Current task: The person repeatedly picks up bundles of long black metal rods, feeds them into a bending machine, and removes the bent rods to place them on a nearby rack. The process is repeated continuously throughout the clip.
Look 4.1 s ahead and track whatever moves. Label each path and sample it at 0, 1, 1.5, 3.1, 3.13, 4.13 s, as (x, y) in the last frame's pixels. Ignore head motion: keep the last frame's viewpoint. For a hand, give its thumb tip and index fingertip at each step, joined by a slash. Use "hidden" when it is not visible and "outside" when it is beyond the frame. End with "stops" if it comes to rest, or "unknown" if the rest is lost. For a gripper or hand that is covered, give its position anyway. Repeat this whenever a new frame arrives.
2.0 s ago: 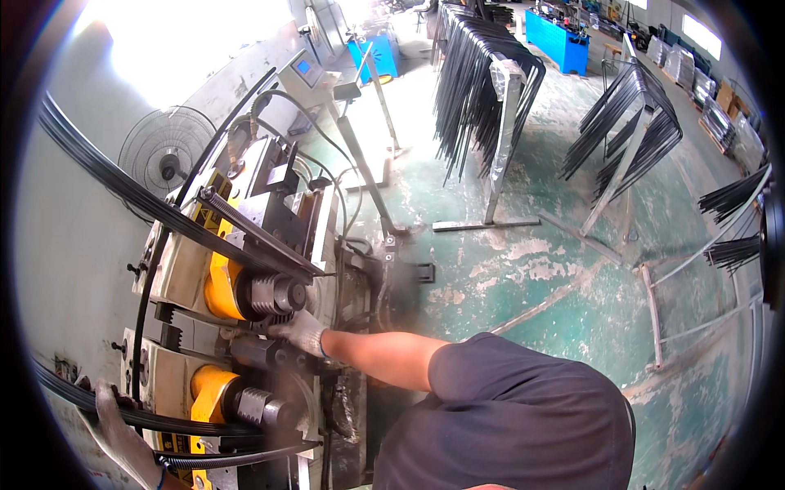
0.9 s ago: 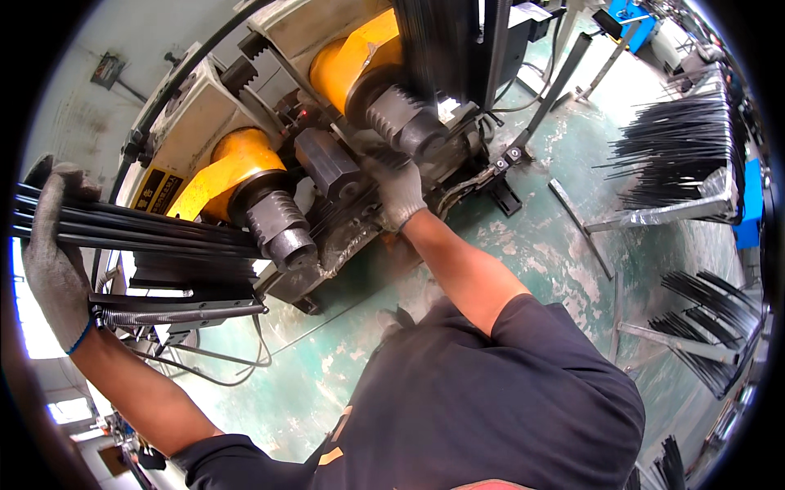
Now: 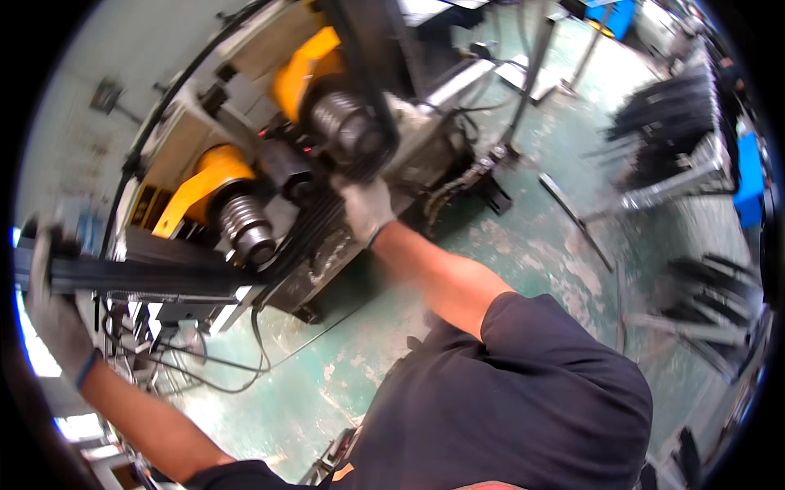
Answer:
bundle of black metal rods: (331, 211) (741, 376) hidden hidden hidden hidden
left hand: (62, 259)/(51, 229) (619, 349)/(622, 342) (653, 355)/(648, 344) outside stops
right hand: (337, 180)/(339, 173) (747, 356)/(747, 358) unknown

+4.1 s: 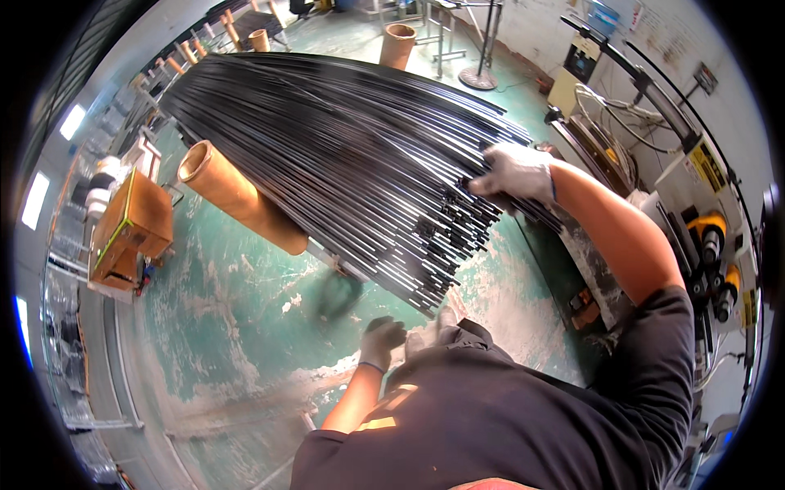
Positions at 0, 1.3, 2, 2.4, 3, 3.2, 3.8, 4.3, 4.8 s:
bundle of black metal rods: (368, 104) (606, 330) (666, 259) (685, 262) (688, 273) (689, 278) (690, 283) (683, 295) (690, 246)
left hand: (392, 325)/(391, 318) (651, 250)/(652, 246) (653, 144)/(656, 148) (625, 130)/(627, 140) (635, 151)/(637, 159) (639, 151)/(645, 161) (635, 157)/(636, 161) (631, 153)/(634, 157) (646, 166)/(651, 178)
right hand: (473, 186)/(493, 192) (661, 412)/(668, 405) (700, 320)/(700, 318) (704, 306)/(704, 305) (706, 299)/(704, 299) (700, 295)/(696, 296) (702, 299)/(699, 298) (688, 326)/(686, 327) (665, 331)/(662, 336)

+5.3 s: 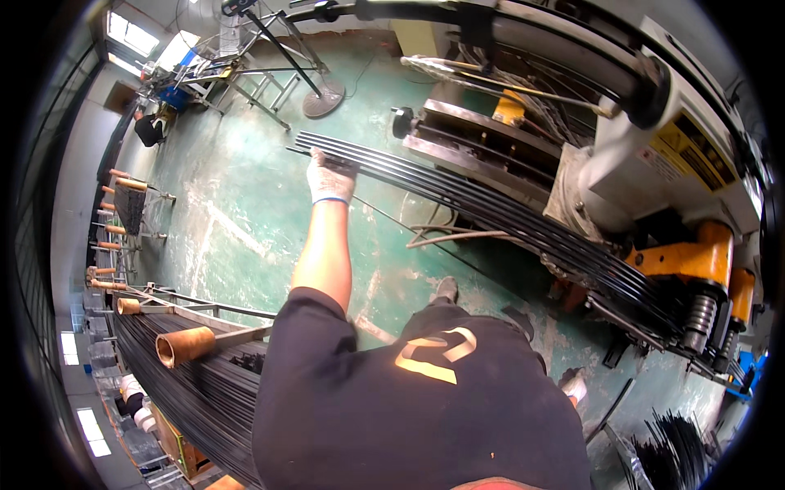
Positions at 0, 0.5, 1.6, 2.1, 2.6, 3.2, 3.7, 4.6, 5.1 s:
bundle of black metal rods: (619, 282) (538, 239) (659, 282) (689, 287) (687, 325) (687, 325) (687, 325) (705, 350) (704, 332)
left hand: (312, 150)/(329, 142) (288, 145)/(304, 138) (296, 140)/(306, 134) (279, 157)/(300, 151) (472, 263)/(478, 258) (488, 245)/(500, 248) (497, 210)/(517, 205) unknown
right hand: (580, 367)/(572, 365) (574, 358)/(568, 360) (554, 367)/(548, 371) (565, 341)/(561, 347) (607, 345)/(607, 346) (558, 388)/(553, 392) (635, 366)/(632, 364) (711, 319)/(709, 313) (710, 320)/(712, 316)

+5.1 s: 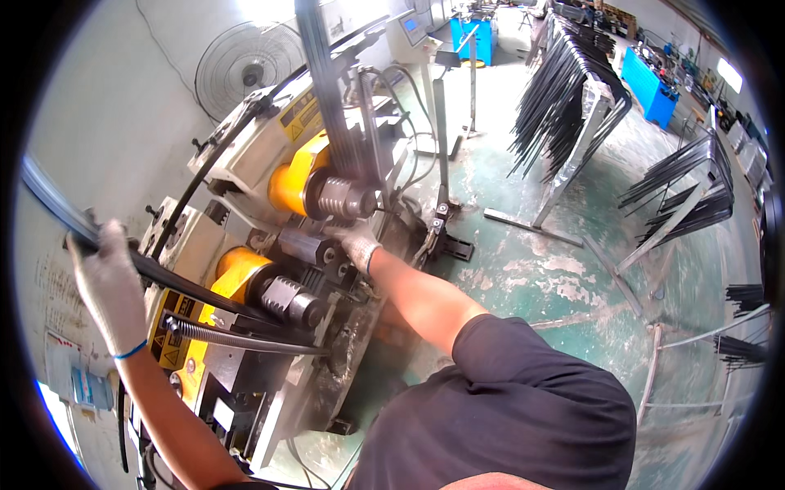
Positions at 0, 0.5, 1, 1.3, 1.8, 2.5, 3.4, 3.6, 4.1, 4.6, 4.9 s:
bundle of black metal rods: (321, 261) (328, 258) (331, 258) (329, 259) (325, 261) (338, 258) (342, 257) (416, 266) (677, 249) (716, 198) (711, 173)
left hand: (110, 219)/(103, 219) (134, 212)/(122, 202) (132, 210)/(117, 202) (130, 211)/(115, 202) (117, 224)/(113, 220) (114, 241)/(122, 248) (107, 255)/(116, 263) (137, 376)/(115, 331) (497, 333)/(497, 319) (643, 261)/(638, 258) (644, 254)/(636, 250)
right hand: (329, 229)/(332, 220) (325, 230)/(328, 218) (325, 231)/(324, 225) (323, 232)/(324, 225) (320, 237)/(324, 224) (333, 240)/(331, 238) (332, 245)/(329, 241) (391, 250)/(387, 246) (673, 231)/(670, 241) (717, 180)/(720, 180) (713, 166)/(713, 168)

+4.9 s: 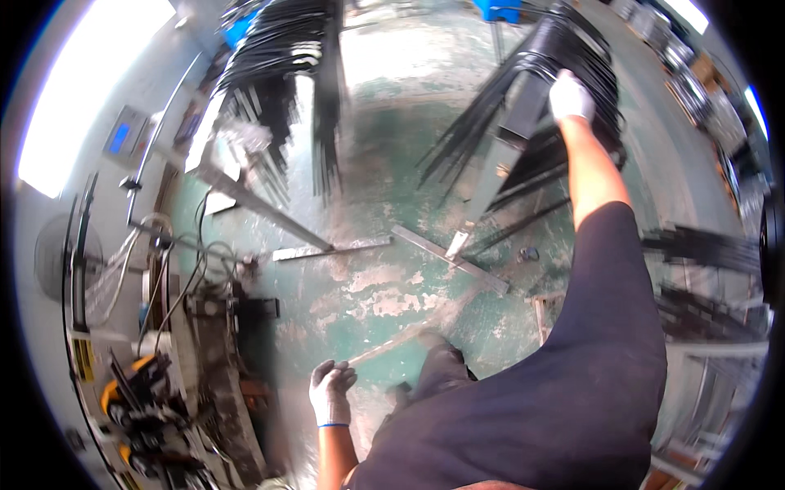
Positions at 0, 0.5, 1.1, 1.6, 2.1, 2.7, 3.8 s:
left hand: (337, 374)/(332, 363) (346, 445)/(341, 438) outside outside outside outside outside
right hand: (559, 80)/(563, 82) (449, 270)/(452, 265) outside outside outside outside (177, 360)/(175, 358)

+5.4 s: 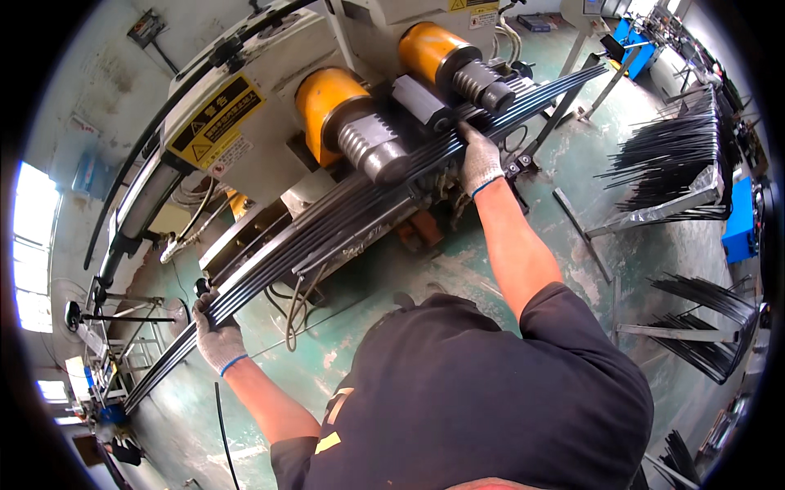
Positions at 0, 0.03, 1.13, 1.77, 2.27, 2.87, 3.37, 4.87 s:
bundle of black metal rods: (392, 178) (393, 179) (416, 170) (431, 169) (397, 179) (386, 176) (310, 222) (436, 170)
left hand: (193, 311)/(199, 300) (195, 309)/(200, 298) (220, 281)/(227, 268) (259, 252)/(268, 240) (215, 305)/(221, 284) (172, 381)/(180, 372) (162, 367)/(162, 363) (195, 381)/(204, 364)
right hand: (463, 124)/(455, 121) (462, 123)/(454, 121) (437, 134)/(442, 128) (478, 143)/(467, 142) (490, 204)/(485, 205) (455, 271)/(463, 273) (438, 283)/(447, 282) (444, 283)/(456, 287)

